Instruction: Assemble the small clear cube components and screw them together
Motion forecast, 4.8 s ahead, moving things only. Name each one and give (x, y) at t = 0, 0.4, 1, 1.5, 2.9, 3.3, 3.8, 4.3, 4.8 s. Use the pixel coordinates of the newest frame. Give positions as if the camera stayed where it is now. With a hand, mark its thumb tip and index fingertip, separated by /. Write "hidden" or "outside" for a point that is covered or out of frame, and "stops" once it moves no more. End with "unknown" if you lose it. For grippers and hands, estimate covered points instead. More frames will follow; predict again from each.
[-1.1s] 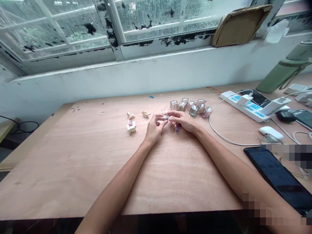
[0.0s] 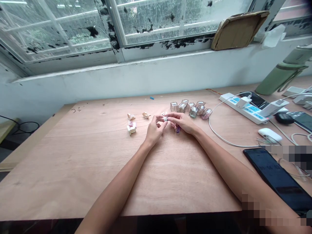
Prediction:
small clear cube component: (165, 119) (165, 120) (165, 121) (164, 120) (163, 123) (162, 124) (162, 125) (162, 125) (168, 133)
purple-handled screwdriver: (177, 129) (177, 129) (177, 129) (177, 129) hidden hidden hidden hidden (188, 122)
left hand: (168, 122)/(164, 119) (166, 121)/(164, 119) (165, 121)/(161, 121) (165, 121)/(166, 123) (161, 122)/(160, 124) (160, 121)/(159, 124) (158, 123)/(158, 125) stops
right hand: (168, 119)/(163, 117) (167, 119)/(164, 118) (166, 120)/(165, 119) (166, 120)/(165, 119) (165, 122)/(162, 122) (163, 124)/(160, 123) (163, 129)/(160, 123) (164, 129)/(160, 122) (169, 136)/(166, 129)

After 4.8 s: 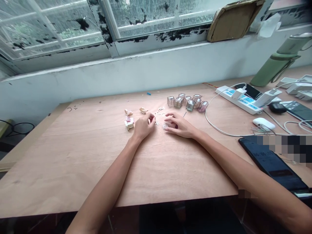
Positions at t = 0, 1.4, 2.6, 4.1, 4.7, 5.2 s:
small clear cube component: (165, 127) (166, 127) (164, 122) (149, 113) (150, 112) (153, 113)
purple-handled screwdriver: (184, 114) (184, 123) stops
left hand: (154, 119)/(154, 120) (163, 119)/(162, 120) (167, 126)/(167, 120) (152, 110)/(150, 109) (154, 111)/(152, 110) (158, 114)/(153, 111)
right hand: (166, 130)/(163, 123) (167, 125)/(164, 119) (176, 115)/(175, 115) (159, 128)/(158, 125) (162, 130)/(158, 130) (162, 132)/(161, 132)

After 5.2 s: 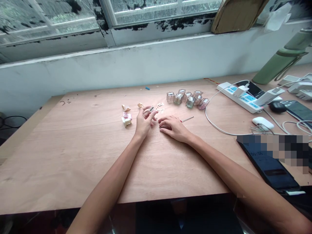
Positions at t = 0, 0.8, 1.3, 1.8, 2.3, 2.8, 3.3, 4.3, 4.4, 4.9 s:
small clear cube component: (152, 110) (163, 118) (155, 111) (153, 110) (153, 110) (156, 112) (162, 115) (163, 118) stops
left hand: (157, 111)/(151, 107) (167, 122)/(162, 116) (159, 114)/(152, 110) (158, 112)/(150, 109) (157, 112)/(151, 109) (162, 115)/(154, 110) (166, 119)/(159, 114) (168, 121)/(164, 115) stops
right hand: (160, 129)/(159, 129) (167, 117)/(168, 114) (163, 121)/(160, 116) (158, 124)/(156, 120) (157, 124)/(154, 124) (162, 121)/(161, 124) (168, 115)/(166, 116) (166, 117)/(164, 117) stops

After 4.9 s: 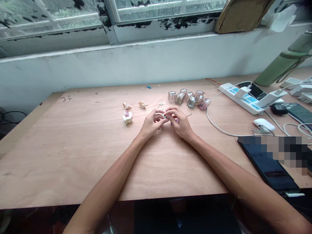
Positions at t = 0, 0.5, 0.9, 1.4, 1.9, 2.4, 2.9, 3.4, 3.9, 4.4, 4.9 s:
purple-handled screwdriver: (177, 121) (177, 121) (177, 121) (177, 121) (177, 125) (181, 127) (186, 130) (181, 127) (182, 129) (189, 132) (185, 135)
right hand: (167, 116)/(165, 116) (167, 116)/(164, 116) (167, 116)/(165, 115) (173, 116)/(171, 116) (177, 121)/(174, 121) (178, 122)/(176, 123) (176, 123)/(176, 124) (174, 115)/(175, 118) (178, 123)/(178, 124) (181, 124)/(182, 126) (168, 118)/(167, 120)

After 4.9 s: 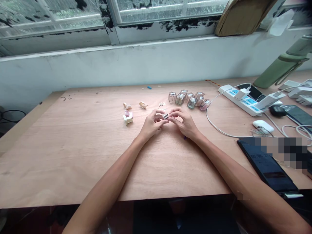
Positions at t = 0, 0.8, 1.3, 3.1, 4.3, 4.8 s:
purple-handled screwdriver: (185, 137) (185, 137) (185, 137) (179, 92) (173, 99) (176, 100)
right hand: (168, 118)/(168, 120) (168, 119)/(169, 119) (177, 110)/(176, 110) (177, 94)/(179, 89) (172, 97)/(171, 103) (171, 98)/(171, 100)

